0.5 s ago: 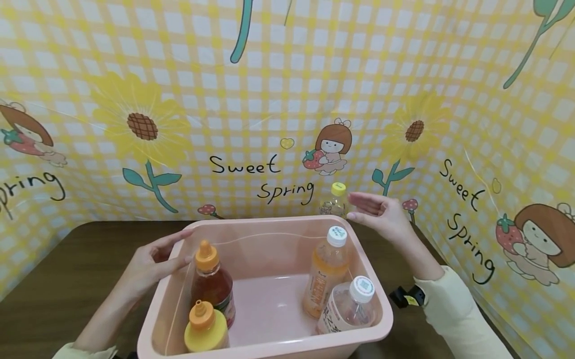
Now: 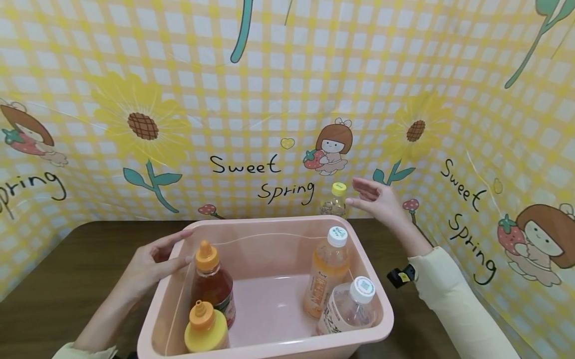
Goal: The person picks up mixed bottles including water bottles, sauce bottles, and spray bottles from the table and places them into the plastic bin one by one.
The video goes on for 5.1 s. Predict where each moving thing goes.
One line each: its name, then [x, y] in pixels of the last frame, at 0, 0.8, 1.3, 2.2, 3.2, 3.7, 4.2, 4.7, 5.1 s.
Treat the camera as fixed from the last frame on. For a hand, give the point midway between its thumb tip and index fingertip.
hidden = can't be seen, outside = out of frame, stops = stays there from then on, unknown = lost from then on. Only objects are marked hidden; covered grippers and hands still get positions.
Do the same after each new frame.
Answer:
clear tea bottle with yellow cap: [333, 206] [333, 206] [333, 207] [339, 204] [350, 191] [358, 183] [360, 177] [353, 175] [345, 182]
right hand: [339, 189] [326, 188] [326, 189] [336, 178] [366, 157] [380, 148] [390, 141] [392, 141] [384, 147]

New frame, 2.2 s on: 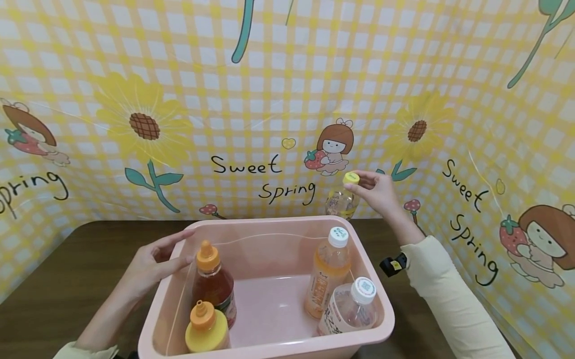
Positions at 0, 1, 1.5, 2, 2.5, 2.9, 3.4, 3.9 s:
clear tea bottle with yellow cap: [340, 204] [351, 191] [359, 183] [361, 177] [354, 175] [346, 182] [325, 200] [310, 223]
right hand: [337, 178] [368, 157] [382, 148] [391, 141] [393, 141] [386, 147] [362, 159] [332, 176]

